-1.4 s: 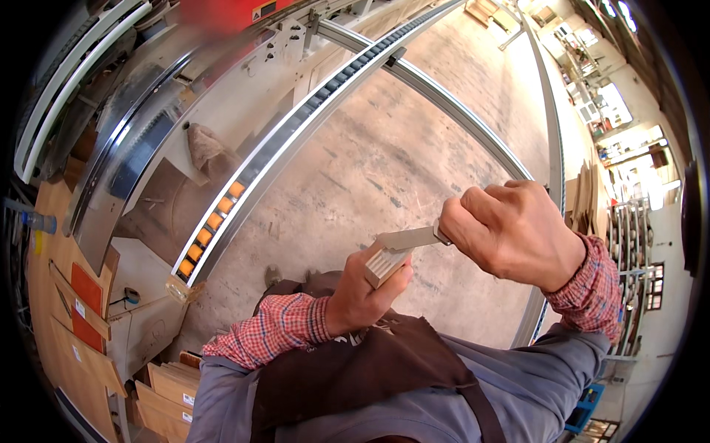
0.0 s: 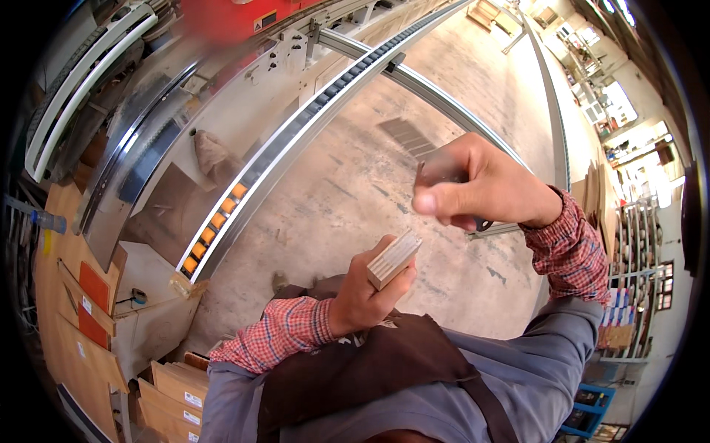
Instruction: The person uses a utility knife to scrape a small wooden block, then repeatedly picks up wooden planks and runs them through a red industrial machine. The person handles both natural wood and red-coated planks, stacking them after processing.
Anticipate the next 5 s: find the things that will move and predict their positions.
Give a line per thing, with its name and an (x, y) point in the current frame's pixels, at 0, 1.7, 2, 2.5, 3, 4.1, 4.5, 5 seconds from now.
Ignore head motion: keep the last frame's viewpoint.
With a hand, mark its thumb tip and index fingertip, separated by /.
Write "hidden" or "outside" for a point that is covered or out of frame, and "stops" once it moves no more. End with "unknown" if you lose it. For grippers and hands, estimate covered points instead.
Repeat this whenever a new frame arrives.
utility knife: (488, 229) (93, 241) (93, 241) (93, 241) hidden hidden hidden hidden
long narrow wooden strip: (393, 260) (109, 291) (185, 150) (278, 115) (271, 107) (264, 115) (255, 107) (264, 109)
wide wooden plank: (91, 358) (91, 358) (91, 358) (93, 361) (129, 223) (230, 152) (232, 142) (233, 139)
left hand: (409, 268)/(410, 265) (71, 314)/(74, 300) (112, 381)/(121, 382) (116, 392)/(123, 389) (161, 312)/(165, 307) (197, 143)/(204, 148) (201, 130)/(206, 134) (202, 128)/(206, 131)
right hand: (421, 203)/(450, 217) (115, 290)/(124, 288) (161, 143)/(175, 150) (243, 88)/(255, 102) (241, 88)/(249, 102) (238, 83)/(247, 93) (238, 92)/(246, 93) (240, 93)/(242, 101)

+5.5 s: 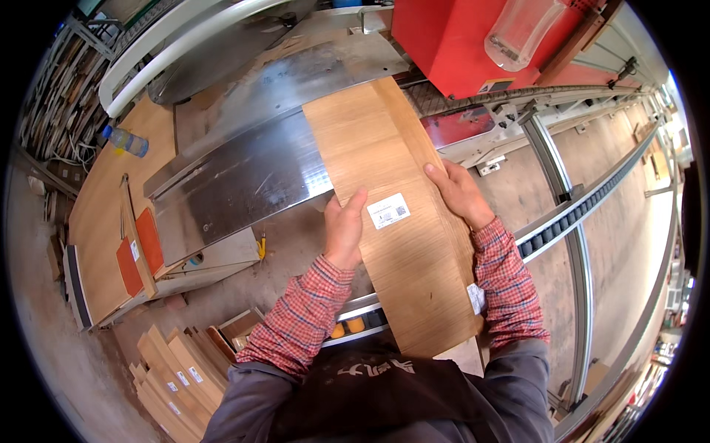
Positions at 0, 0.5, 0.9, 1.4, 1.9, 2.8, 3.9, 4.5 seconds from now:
long narrow wooden strip: (446, 199) (446, 198) (455, 194) (492, 193) (544, 168) (589, 147) (631, 161) hidden
wide wooden plank: (390, 221) (389, 216) (397, 210) (436, 199) (503, 181) (560, 159) hidden hidden
left hand: (363, 188)/(364, 182) (364, 189)/(364, 182) (370, 189)/(370, 182) (412, 170)/(408, 166) (484, 142)/(476, 140) (549, 116)/(541, 115) (302, 365)/(293, 359) (198, 400)/(191, 402)
right hand: (427, 168)/(423, 169) (421, 174)/(414, 171) (427, 174)/(419, 171) (460, 160)/(448, 159) (517, 138)/(504, 138) (570, 118)/(566, 118) (560, 172)/(557, 170) (173, 260)/(168, 244)

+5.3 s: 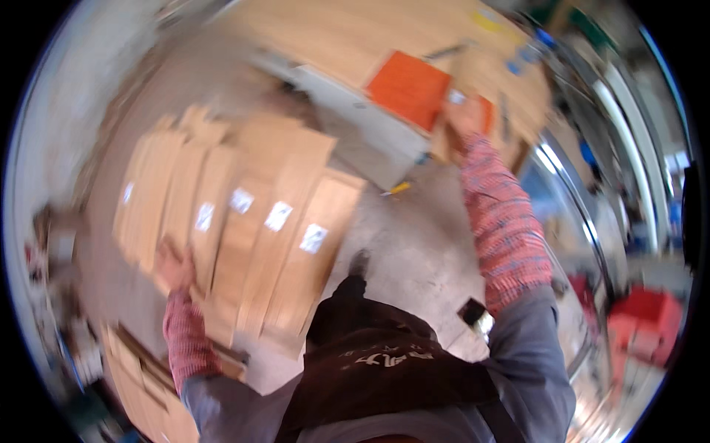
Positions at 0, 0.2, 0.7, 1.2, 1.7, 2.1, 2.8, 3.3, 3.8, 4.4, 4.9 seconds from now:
short narrow wooden strip: (459, 97) (471, 119) (576, 304) (571, 348) (560, 341) (570, 330) (574, 326) (574, 326) (578, 331) (582, 333) (585, 335)
medium wooden plank: (181, 205) (179, 205) (360, 201) (535, 278) (530, 290) (548, 300) (549, 298) (551, 300) (552, 306) (556, 305) (558, 310)
left hand: (188, 249)/(163, 238) (180, 245)/(155, 235) (341, 298)/(368, 267) (527, 331)/(538, 298) (544, 310)/(538, 299) (561, 313)/(556, 306) (563, 308)/(558, 303) (563, 309)/(559, 306) (566, 313)/(561, 309) stops
right hand: (444, 104)/(463, 95) (475, 123)/(480, 114) (562, 337)/(561, 307) (547, 357)/(566, 350) (552, 343)/(550, 334) (562, 333)/(559, 326) (563, 332)/(560, 328) (565, 332)/(559, 324) (568, 334)/(563, 327) (567, 334)/(568, 324) (568, 339)/(569, 328)

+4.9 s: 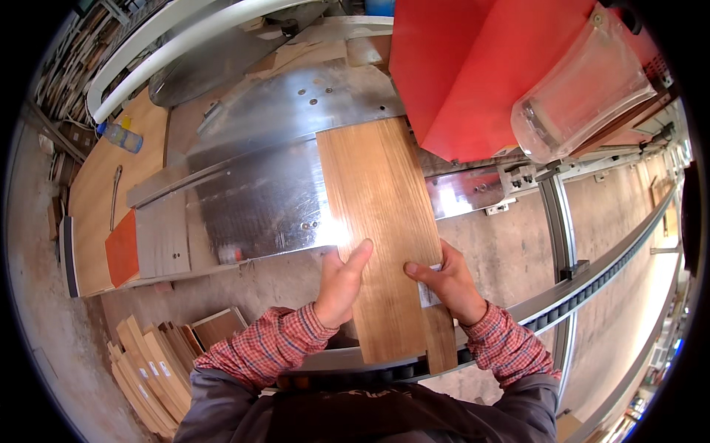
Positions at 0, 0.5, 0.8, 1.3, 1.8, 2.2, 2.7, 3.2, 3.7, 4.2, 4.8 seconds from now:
short narrow wooden strip: (424, 238) (470, 249) (523, 240) (585, 217) (608, 208) (644, 214) (644, 214) hidden hidden hidden hidden
medium wooden plank: (369, 238) (406, 238) (461, 242) (535, 217) (572, 201) (593, 181) hidden hidden hidden hidden hidden
labeled wooden plank: hidden hidden hidden hidden hidden hidden hidden (186, 375) (186, 375) (188, 368) (155, 313)
left hand: (366, 242)/(372, 233) (406, 233)/(409, 223) (458, 218)/(456, 211) (529, 192)/(522, 190) (572, 176)/(567, 175) (586, 165)/(581, 170) (424, 373)/(414, 358) (276, 419)/(261, 417) (213, 400)/(196, 399) (223, 404)/(203, 401) (133, 305)/(142, 301)
right hand: (409, 267)/(408, 241) (444, 255)/(440, 232) (493, 240)/(483, 219) (557, 212)/(545, 195) (588, 193)/(577, 184) (611, 208)/(617, 197) (570, 242)/(569, 242) (572, 279)/(573, 263) (218, 396)/(217, 389) (198, 381)/(204, 375) (183, 352)/(184, 329)

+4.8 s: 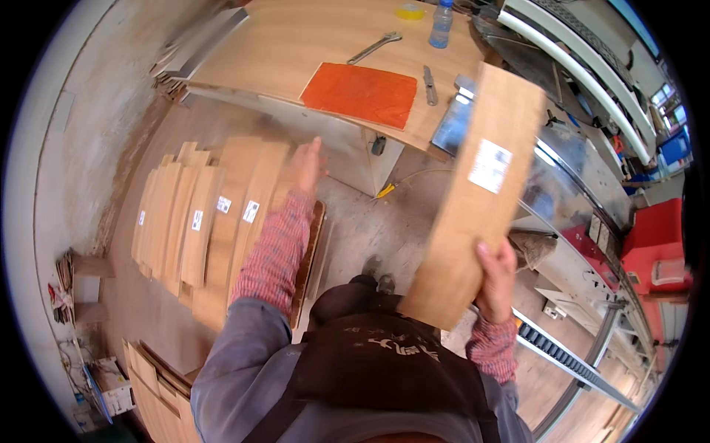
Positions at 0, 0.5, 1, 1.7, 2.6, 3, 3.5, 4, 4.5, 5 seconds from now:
labeled wooden plank: (479, 194) (540, 288) (552, 286) (565, 282) (584, 270) (587, 268) (595, 268) (612, 296) (620, 323) (629, 332)
red-coated board: (361, 94) (363, 98) (322, 103) (500, 264) (550, 241) (556, 232) (565, 235) (592, 267) (601, 302) (611, 312)
left hand: (318, 139)/(316, 144) (328, 110)/(324, 117) (269, 122)/(278, 116) (473, 205)/(476, 210) (510, 239)/(506, 239) (516, 231)/(512, 232) (524, 236)/(521, 235) (566, 269)/(562, 269) (592, 292)/(590, 291) (611, 307)/(607, 307)
right hand: (478, 246)/(476, 227) (536, 315)/(533, 307) (553, 308)/(549, 304) (551, 303)/(544, 292) (568, 293)/(561, 285) (570, 293)/(563, 285) (576, 297)/(568, 290) (596, 318)/(590, 311) (610, 331)/(604, 325) (630, 331)/(635, 327)

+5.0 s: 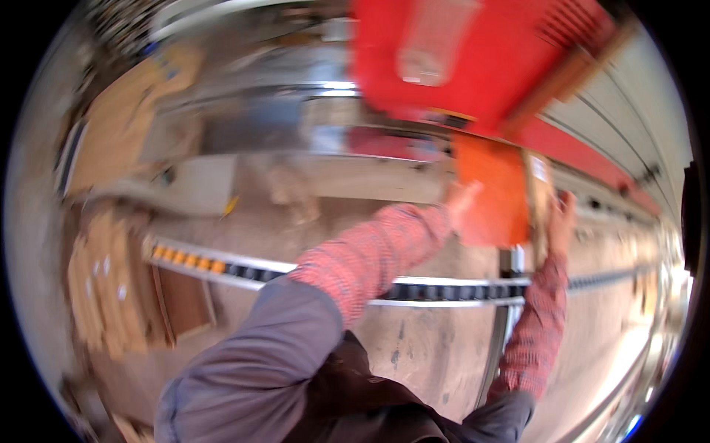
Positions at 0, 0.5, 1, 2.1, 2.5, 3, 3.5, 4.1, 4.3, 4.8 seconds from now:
labeled wooden plank: (540, 199) (513, 283) hidden hidden hidden hidden hidden hidden hidden hidden
red-coated board: (490, 190) (207, 268) (132, 379) (149, 203) (250, 170) (270, 163) (281, 166) (370, 176) (405, 184) (486, 194)
labeled wooden plank: hidden (82, 295) (97, 288) (157, 190) (269, 158) (278, 134) (308, 127) (434, 151) (472, 170) (537, 206)
left hand: (477, 185)/(477, 188) (186, 297)/(200, 278) (141, 404)/(143, 398) (127, 229)/(136, 217) (221, 177)/(233, 178) (238, 169)/(251, 173) (246, 173)/(258, 177) (340, 173)/(350, 177) (379, 176)/(387, 180) (470, 178)/(471, 181)
right hand: (551, 198)/(559, 190) (368, 264)/(365, 248) (113, 303)/(120, 303) (278, 204)/(286, 203) (349, 209)/(348, 210) (350, 206)/(348, 207) (363, 213)/(358, 216) (463, 218)/(453, 222) (491, 222)/(482, 224) (544, 219)/(542, 221)

